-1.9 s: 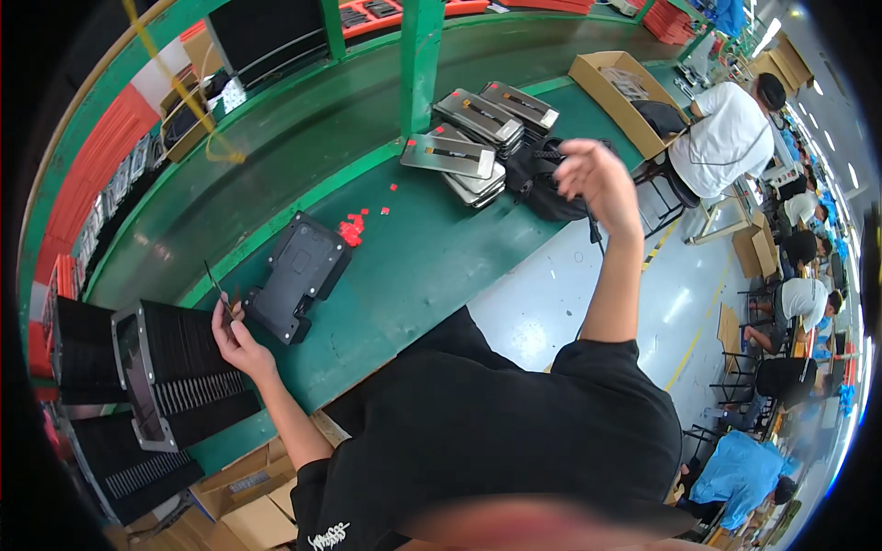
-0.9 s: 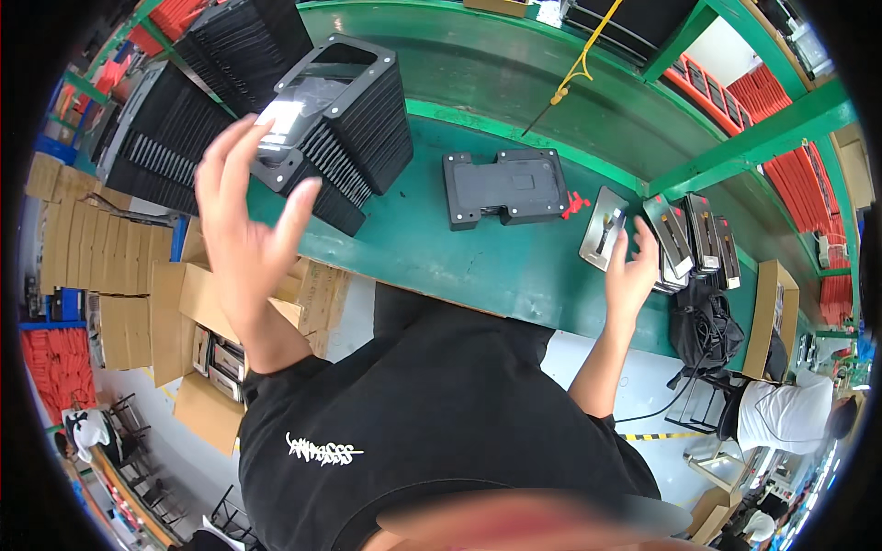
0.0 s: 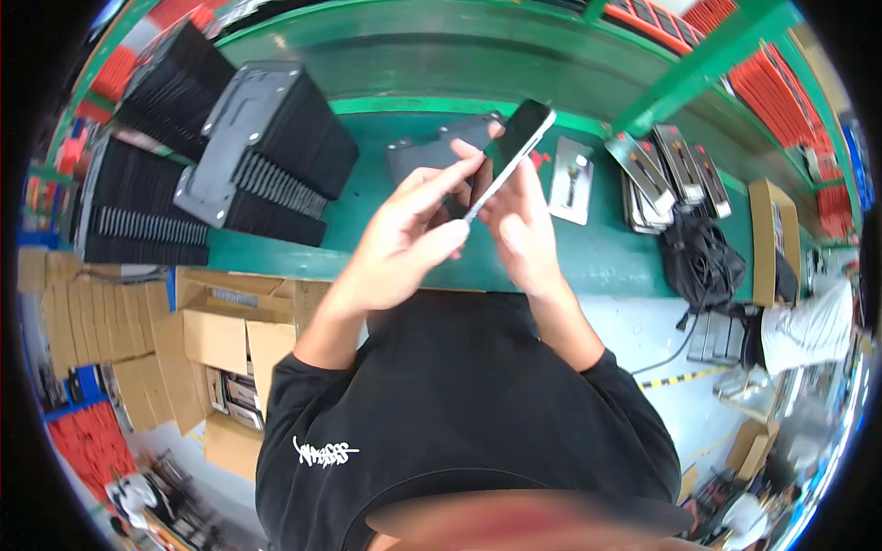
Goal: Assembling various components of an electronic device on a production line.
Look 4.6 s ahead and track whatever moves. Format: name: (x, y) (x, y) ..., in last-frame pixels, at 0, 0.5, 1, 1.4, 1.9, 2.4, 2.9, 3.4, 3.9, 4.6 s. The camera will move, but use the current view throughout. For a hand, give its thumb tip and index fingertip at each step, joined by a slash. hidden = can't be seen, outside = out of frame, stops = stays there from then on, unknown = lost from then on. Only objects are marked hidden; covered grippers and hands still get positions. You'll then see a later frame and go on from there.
phone display panel with silver back and flex cable: (504, 154) (503, 182) (494, 181) (481, 181) (518, 187) (502, 202) (486, 209) (502, 212) (504, 213) (530, 203)
white phone midframe with cutouts: (513, 163) (509, 179) (499, 176) (499, 179) (499, 182) (489, 195) (476, 203) (468, 211) (458, 212) (436, 198)
left hand: (452, 223)/(469, 159) (474, 230)/(483, 179) (465, 228)/(476, 182) (466, 228)/(458, 165) (501, 251)/(500, 181) (496, 261)/(482, 183) (480, 257)/(462, 186) (459, 253)/(462, 183) (442, 254)/(456, 183) (397, 228)/(439, 170)
right hand: (487, 208)/(500, 137) (484, 202)/(516, 143) (479, 200)/(503, 147) (492, 203)/(500, 158) (509, 203)/(512, 156) (499, 211)/(494, 163) (492, 216)/(483, 172) (509, 215)/(500, 170) (521, 218)/(504, 169) (549, 205)/(513, 176)

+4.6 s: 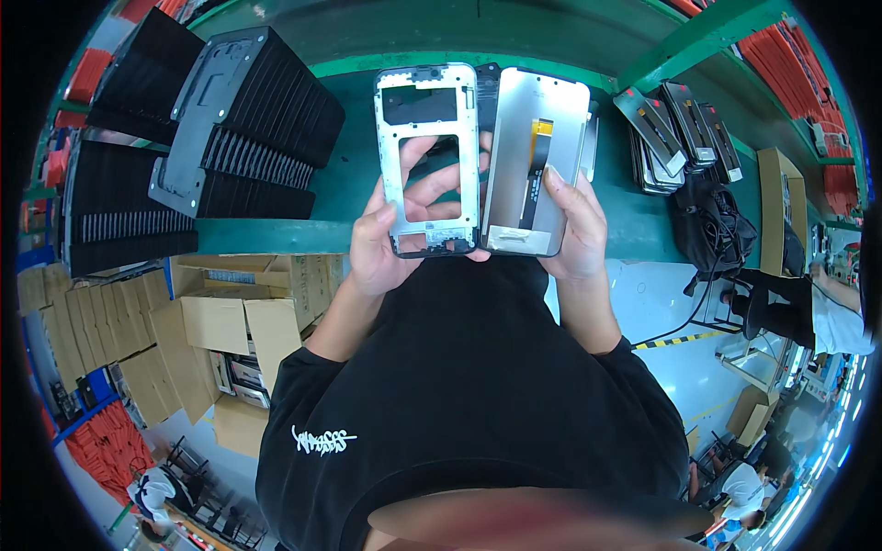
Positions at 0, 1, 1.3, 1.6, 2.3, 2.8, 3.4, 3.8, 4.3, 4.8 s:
phone display panel with silver back and flex cable: (536, 163) (538, 159) (569, 144) stops
white phone midframe with cutouts: (429, 161) (426, 162) (407, 165) (423, 169) (800, 189) hidden hidden hidden hidden hidden
black plastic fixture tray: (205, 121) (205, 121) (205, 121) (205, 121) (205, 121) (205, 121) (212, 117) (207, 115) (135, 140) (454, 109)
left hand: (386, 198)/(431, 129) (384, 195)/(426, 127) (385, 182)/(408, 139) (394, 182)/(420, 145) (469, 203)/(484, 146) (217, 229)/(188, 180) (215, 183)/(166, 146) (192, 186)/(164, 149) (125, 292)/(123, 183) (413, 158)/(416, 91)
right hand: (558, 165)/(516, 133) (555, 163)/(522, 130) (580, 147)/(586, 123) (599, 148)/(618, 129) (801, 212)/(789, 192) (667, 199)/(632, 167) (322, 211)/(309, 184) (217, 216)/(224, 162) (281, 213)/(287, 186) (457, 264)/(460, 264)

